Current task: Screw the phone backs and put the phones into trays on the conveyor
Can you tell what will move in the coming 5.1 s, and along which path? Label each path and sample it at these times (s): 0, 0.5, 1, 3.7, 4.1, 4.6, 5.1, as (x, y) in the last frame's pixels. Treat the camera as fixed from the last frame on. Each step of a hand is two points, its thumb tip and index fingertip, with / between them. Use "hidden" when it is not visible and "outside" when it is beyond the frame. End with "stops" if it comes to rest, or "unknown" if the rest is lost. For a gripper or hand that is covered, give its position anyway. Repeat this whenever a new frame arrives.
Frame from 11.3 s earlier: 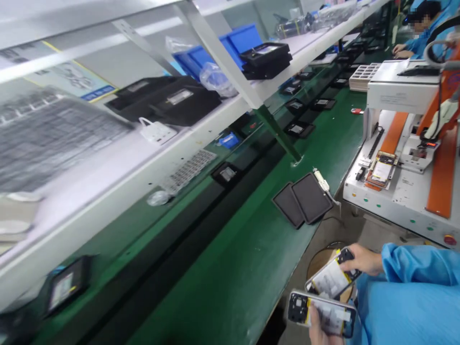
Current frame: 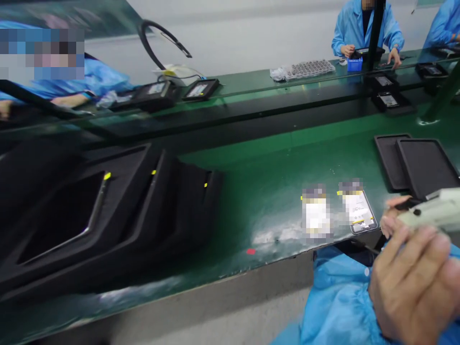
open-backed phone with white battery: (356, 207) (356, 207) (356, 207) (356, 207) (359, 214) (428, 165) (421, 168)
open-backed phone with white battery: (316, 212) (316, 212) (316, 212) (316, 212) (316, 212) (334, 192) (354, 168)
white electric screwdriver: (430, 215) (385, 191) (380, 197) hidden outside stops
left hand: (454, 283)/(450, 259) (364, 257)/(367, 236) (362, 258)/(367, 236) (311, 298)/(310, 304) (332, 262)/(324, 228) unknown
right hand: (383, 214)/(383, 205) (353, 203)/(359, 203) (352, 207)/(356, 203) (411, 224)/(403, 209) (359, 236)/(350, 225) (443, 181)/(426, 173) (426, 198)/(416, 182)

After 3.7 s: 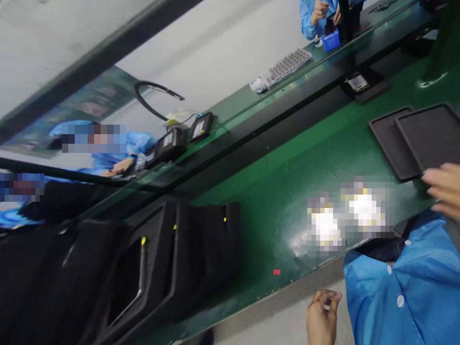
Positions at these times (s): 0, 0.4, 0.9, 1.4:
open-backed phone with white battery: (364, 207) (367, 214) (437, 143) (430, 145)
open-backed phone with white battery: (326, 223) (326, 223) (334, 202) (345, 175)
left hand: (338, 299)/(339, 303) (348, 268)/(332, 239) unknown
right hand: (423, 223)/(409, 210) (369, 239)/(358, 230) (458, 163)/(434, 156) (441, 181)/(426, 165)

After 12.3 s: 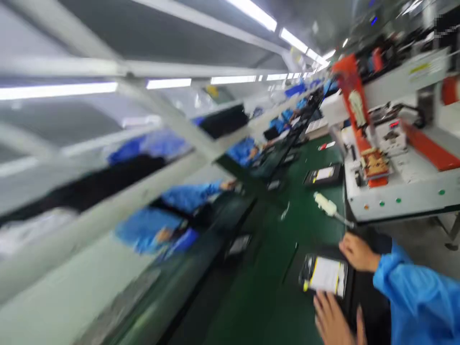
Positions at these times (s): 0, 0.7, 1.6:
left hand: (354, 310)/(328, 289) (352, 325)/(317, 317) (354, 323)/(320, 312)
right hand: (340, 249)/(343, 257) (343, 233)/(344, 232) (322, 291)/(320, 271)

